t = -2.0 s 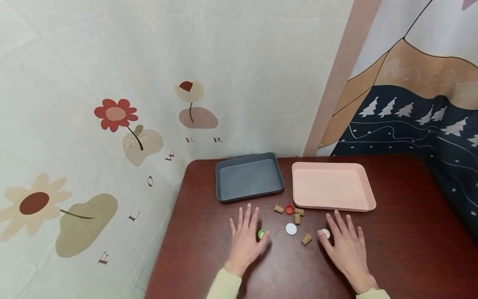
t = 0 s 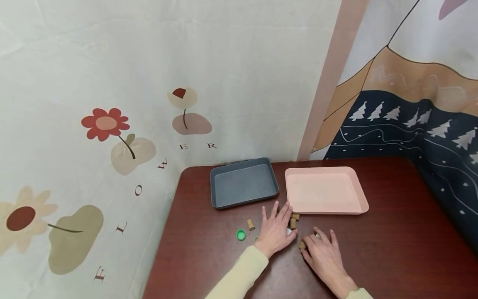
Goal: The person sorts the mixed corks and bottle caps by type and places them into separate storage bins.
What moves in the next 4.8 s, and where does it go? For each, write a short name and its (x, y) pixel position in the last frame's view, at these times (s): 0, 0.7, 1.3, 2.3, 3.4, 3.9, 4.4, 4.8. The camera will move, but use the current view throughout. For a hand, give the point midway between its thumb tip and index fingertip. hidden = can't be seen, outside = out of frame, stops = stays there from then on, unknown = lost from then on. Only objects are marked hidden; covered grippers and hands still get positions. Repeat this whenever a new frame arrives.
pink rectangular tray: (326, 190) (321, 194) (317, 196) stops
brown cork: (302, 245) (327, 227) (333, 208) (317, 206) (327, 216) stops
right hand: (297, 247) (322, 231) (328, 212) (313, 206) (346, 207) (347, 209) unknown

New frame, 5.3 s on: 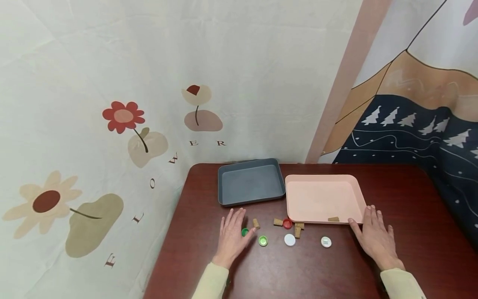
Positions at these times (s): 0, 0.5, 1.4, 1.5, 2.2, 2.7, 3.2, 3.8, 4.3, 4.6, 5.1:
brown cork: (255, 223) (255, 223) (256, 223) (256, 224) (262, 220) (273, 217) (298, 214) (305, 208) (301, 209) stops
left hand: (243, 220) (248, 221) (250, 224) (250, 225) (257, 222) (267, 218) (293, 215) (298, 208) (296, 204) (292, 202) (277, 208)

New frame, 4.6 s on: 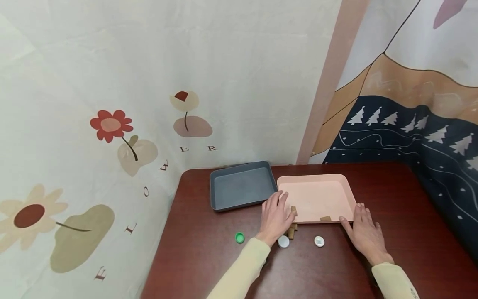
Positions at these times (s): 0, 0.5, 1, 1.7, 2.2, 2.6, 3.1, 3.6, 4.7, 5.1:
brown cork: (272, 224) (272, 224) (272, 224) (272, 224) (272, 224) (272, 224) (272, 224) (270, 225) (278, 219) (283, 218)
left hand: (284, 203) (270, 210) (263, 218) (264, 223) (264, 224) (264, 225) (262, 226) (261, 226) (269, 224) (275, 222)

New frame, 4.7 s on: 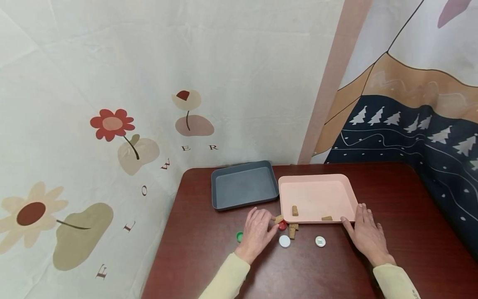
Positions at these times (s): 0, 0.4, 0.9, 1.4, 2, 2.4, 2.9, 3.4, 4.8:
brown cork: (279, 219) (284, 217) (287, 212) (292, 205) (302, 204) (307, 210) (307, 216) stops
left hand: (270, 223) (276, 222) (280, 217) (284, 209) (293, 207) (298, 211) (295, 210) (278, 216) (279, 229)

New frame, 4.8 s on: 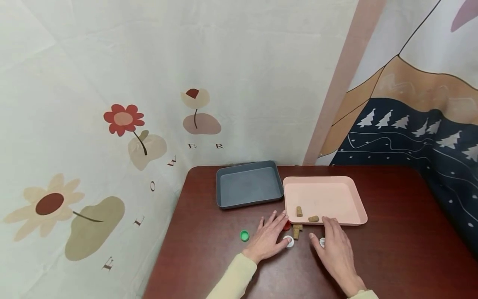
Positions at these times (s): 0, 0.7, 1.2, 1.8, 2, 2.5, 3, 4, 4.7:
brown cork: (296, 234) (296, 234) (296, 234) (297, 234) (297, 235) (300, 237) (306, 237) (330, 211) (328, 204)
right hand: (312, 228) (296, 234) (292, 233) (291, 234) (290, 234) (293, 239) (299, 238) (321, 211) (319, 205)

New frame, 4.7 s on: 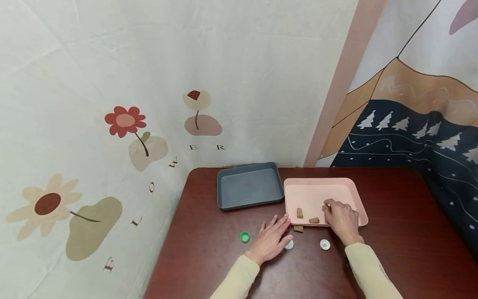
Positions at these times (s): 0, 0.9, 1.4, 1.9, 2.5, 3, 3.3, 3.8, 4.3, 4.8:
brown cork: (298, 228) (298, 228) (298, 228) (298, 228) (298, 228) (298, 228) (298, 227) (297, 230) (300, 232) (310, 232)
right hand: (319, 207) (320, 207) (321, 207) (315, 217) (304, 230) (298, 228) (294, 230) (294, 233) (297, 235) (307, 235)

